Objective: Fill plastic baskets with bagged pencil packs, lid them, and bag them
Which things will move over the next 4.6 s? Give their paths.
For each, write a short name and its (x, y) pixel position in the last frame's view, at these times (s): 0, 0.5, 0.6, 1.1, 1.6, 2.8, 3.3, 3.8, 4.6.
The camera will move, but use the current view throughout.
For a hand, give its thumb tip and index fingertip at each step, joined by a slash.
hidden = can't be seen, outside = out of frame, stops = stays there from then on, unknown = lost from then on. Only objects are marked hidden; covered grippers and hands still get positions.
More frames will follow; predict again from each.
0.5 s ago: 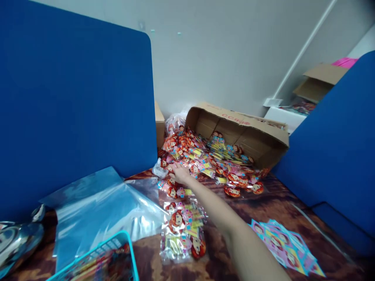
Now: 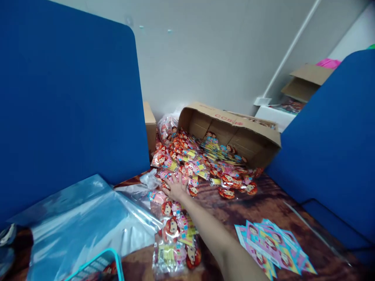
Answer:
loose heap of bagged pencil packs: (175, 222) (183, 248) (183, 247) (185, 244) hidden (184, 247) stops
left hand: (176, 254)/(180, 240) outside outside outside outside outside outside stops
right hand: (162, 187)/(164, 178) (176, 212)/(174, 199) (182, 202)/(179, 191) (204, 190)/(192, 181) unknown

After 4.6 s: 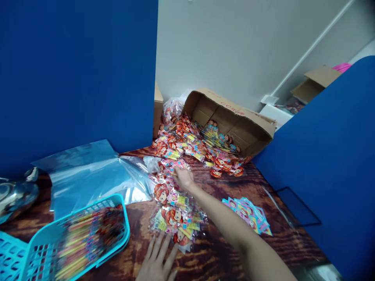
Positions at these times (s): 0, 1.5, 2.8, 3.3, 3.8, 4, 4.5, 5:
loose heap of bagged pencil packs: (176, 205) (176, 209) (193, 203) (196, 200) (184, 193) (180, 193) (180, 198) (180, 198)
stack of bagged pencil packs: hidden hidden hidden (186, 238) (193, 243) (195, 237) (196, 243) (197, 244)
small bunch of yellow pencil packs: hidden hidden hidden hidden hidden (192, 194) (195, 186) (190, 189)
left hand: (177, 266)/(179, 243) (168, 260)/(178, 241) (184, 208)/(196, 196) (181, 198)/(193, 189) outside/(207, 271) outside/(205, 263) (185, 270)/(194, 250) (187, 274)/(198, 255)
right hand: (173, 175)/(175, 172) (182, 174)/(181, 168) (200, 208)/(196, 201) (188, 239)/(189, 245) (176, 212)/(176, 209) (187, 199)/(188, 195) (192, 187)/(195, 186) (185, 194)/(186, 184)

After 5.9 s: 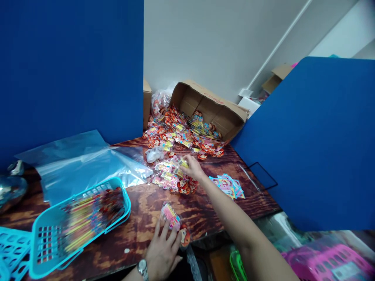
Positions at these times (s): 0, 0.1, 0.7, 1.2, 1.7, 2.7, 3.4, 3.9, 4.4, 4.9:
stack of bagged pencil packs: (175, 222) (173, 222) (168, 221) (166, 219) (163, 227) (164, 224) (166, 221) stops
handful of yellow pencil packs: hidden hidden hidden hidden hidden hidden (165, 165) (170, 155) (167, 164) (167, 165)
left hand: (180, 254)/(184, 230) (183, 248)/(183, 224) (152, 239)/(153, 221) (154, 228)/(151, 208) (156, 233)/(150, 209) (154, 232)/(157, 225) (155, 231)/(153, 212) stops
right hand: (181, 167)/(181, 160) (180, 169)/(179, 162) (165, 224)/(165, 215) (169, 224)/(165, 210) (168, 231)/(162, 215) (162, 213)/(161, 215) (166, 168)/(168, 166) (169, 161)/(170, 160) (169, 169)/(168, 166) (169, 167)/(168, 161)

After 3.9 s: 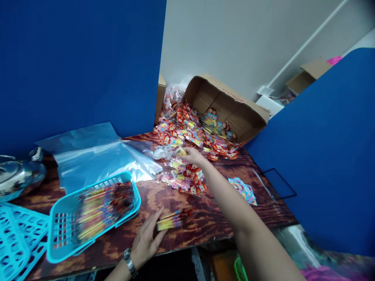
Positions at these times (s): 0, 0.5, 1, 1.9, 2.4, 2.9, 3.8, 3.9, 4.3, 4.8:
stack of bagged pencil packs: (175, 219) (174, 220) (174, 220) (173, 222) (174, 223) (173, 223) (172, 224) (171, 226) (170, 229) (171, 225)
handful of yellow pencil packs: (181, 153) (177, 162) (177, 162) (185, 166) hidden hidden (156, 194) (155, 194) (161, 210) (167, 214)
left hand: (163, 229)/(162, 210) (163, 229)/(162, 210) (163, 229)/(161, 209) (163, 229)/(160, 210) (163, 230)/(161, 212) (163, 230)/(161, 213) (162, 233)/(162, 221) (161, 235)/(161, 223) (158, 238)/(162, 228) (156, 239)/(162, 231)
right hand: (179, 159)/(181, 158) (178, 167)/(178, 164) (179, 165)/(178, 158) (186, 174)/(186, 169) unknown

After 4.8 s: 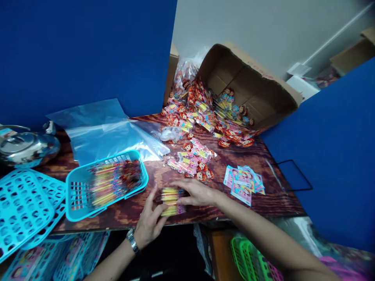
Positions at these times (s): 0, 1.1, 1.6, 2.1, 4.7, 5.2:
right hand: (177, 203)/(169, 186) (178, 196)/(171, 183) (177, 195)/(170, 181) (174, 208)/(167, 190) (223, 116)/(233, 101) (227, 111)/(225, 107)

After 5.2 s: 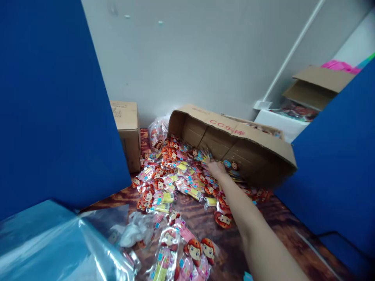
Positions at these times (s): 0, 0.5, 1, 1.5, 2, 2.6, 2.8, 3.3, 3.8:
bunch of blue and yellow pencil packs: (208, 162) outside hidden hidden hidden hidden hidden hidden hidden
handful of cartoon pencil packs: hidden hidden hidden hidden (169, 255) outside outside outside outside
right hand: (209, 167)/(206, 161) (192, 266)/(180, 251) outside outside/(142, 258) (167, 271)/(171, 261) outside outside outside outside

